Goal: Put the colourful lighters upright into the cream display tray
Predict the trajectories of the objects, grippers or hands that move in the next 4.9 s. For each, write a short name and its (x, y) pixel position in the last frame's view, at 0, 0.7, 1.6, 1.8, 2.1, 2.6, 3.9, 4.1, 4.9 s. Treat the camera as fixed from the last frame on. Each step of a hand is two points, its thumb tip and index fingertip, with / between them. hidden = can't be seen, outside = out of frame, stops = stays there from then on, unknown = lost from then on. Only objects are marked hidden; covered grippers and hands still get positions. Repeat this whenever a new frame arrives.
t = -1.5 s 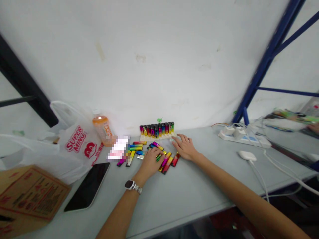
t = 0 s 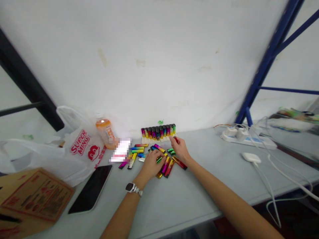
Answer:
red gradient lighter: (176, 140) (177, 142) (165, 132) (164, 132) (164, 132) (165, 133) hidden hidden hidden
green and gold lighter: hidden hidden (174, 149) (174, 149) (174, 149) (174, 149) (174, 140) (177, 143) (179, 141)
right hand: (171, 137)/(173, 145) (172, 140)/(174, 147) (165, 131)/(163, 130) (165, 131)/(163, 130) (166, 131)/(164, 131) (166, 131)/(163, 131) (168, 139)/(171, 144) (171, 139)/(175, 148) (179, 134)/(178, 144)

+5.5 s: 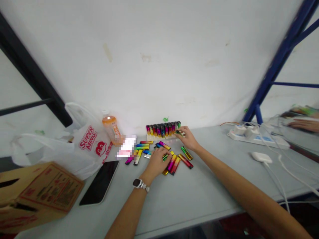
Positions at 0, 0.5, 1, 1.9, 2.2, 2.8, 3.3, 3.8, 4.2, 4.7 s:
green and gold lighter: (181, 133) (175, 129) (174, 130) hidden hidden hidden hidden hidden hidden hidden
green and gold lighter: (186, 153) (186, 153) (186, 153) (186, 147) (180, 134) (184, 141) (180, 136) (166, 131) stops
right hand: (176, 134)/(176, 131) (175, 130)/(172, 127) (173, 129)/(171, 127) (182, 148)/(184, 148) (174, 134)/(174, 137) (181, 132)/(181, 145) (176, 135)/(175, 137) (167, 131)/(166, 129) stops

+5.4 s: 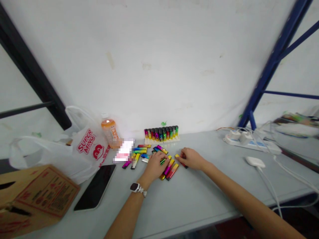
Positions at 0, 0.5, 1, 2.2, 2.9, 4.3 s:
red and yellow lighter: (181, 161) (174, 141) (177, 143) (181, 143) (176, 141) (168, 135)
right hand: (177, 157)/(183, 159) (171, 140)/(171, 138) (172, 144)/(173, 146) (177, 141)/(180, 151) (172, 141)/(173, 141) (168, 134)/(167, 134)

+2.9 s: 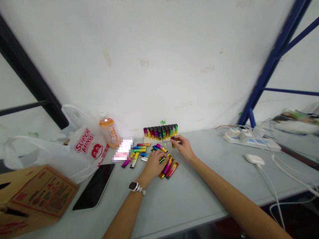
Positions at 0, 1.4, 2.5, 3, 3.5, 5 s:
red and yellow lighter: (175, 140) (167, 133) hidden hidden hidden hidden
green gradient lighter: (162, 159) (162, 159) (167, 141) (164, 150) (171, 147) (177, 131)
magenta and yellow lighter: (167, 166) (167, 166) (167, 166) (167, 166) hidden (168, 147)
left hand: (168, 158)/(168, 160) (168, 158)/(164, 158) (173, 140)/(171, 145) (169, 145)/(166, 156) (169, 146)/(172, 155) (172, 147)/(171, 147)
right hand: (172, 140)/(172, 140) (168, 133)/(166, 133) (178, 140)/(172, 150) (177, 141)/(170, 152) (169, 148)/(170, 147) (178, 133)/(176, 125)

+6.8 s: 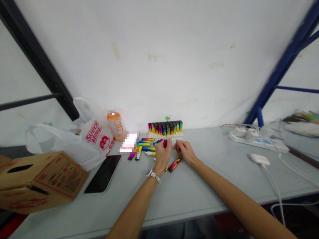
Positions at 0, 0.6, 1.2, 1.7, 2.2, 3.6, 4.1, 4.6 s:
magenta and yellow lighter: (165, 143) (174, 141) (179, 127) (179, 129) hidden hidden hidden hidden
purple and gold lighter: hidden hidden (169, 144) (171, 144) (176, 144) (168, 143) (169, 143) (180, 138)
left hand: (169, 138)/(169, 148) (169, 139)/(174, 145) (167, 148)/(172, 145) (168, 150)/(175, 146) (178, 146)/(181, 143) (166, 137)/(169, 150) (167, 136)/(170, 149) unknown
right hand: (176, 140)/(174, 150) (172, 141)/(172, 140) (180, 127)/(178, 126) (180, 127)/(178, 124) (183, 135)/(180, 134) (181, 138)/(176, 145) (180, 139)/(176, 146) (179, 137)/(179, 135)

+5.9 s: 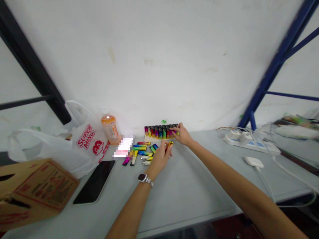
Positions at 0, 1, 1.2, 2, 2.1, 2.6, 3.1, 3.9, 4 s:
red and yellow lighter: (168, 146) (164, 147) (165, 149) (165, 148) (165, 148) (167, 143) (167, 149) (173, 143) (178, 142)
left hand: (173, 147)/(171, 148) (169, 141)/(167, 148) (165, 139)/(167, 149) (165, 138)/(167, 144) (164, 138)/(167, 143) (170, 141)/(172, 141) (166, 140)/(169, 154) (169, 141)/(176, 145) (172, 144)/(174, 143)
right hand: (173, 133)/(170, 129) (175, 144)/(173, 144) (175, 144)/(172, 145) (176, 145)/(172, 145) (176, 145)/(172, 145) (175, 147)/(171, 147) (174, 148)/(170, 148) (171, 142)/(171, 141) (175, 141)/(174, 139)

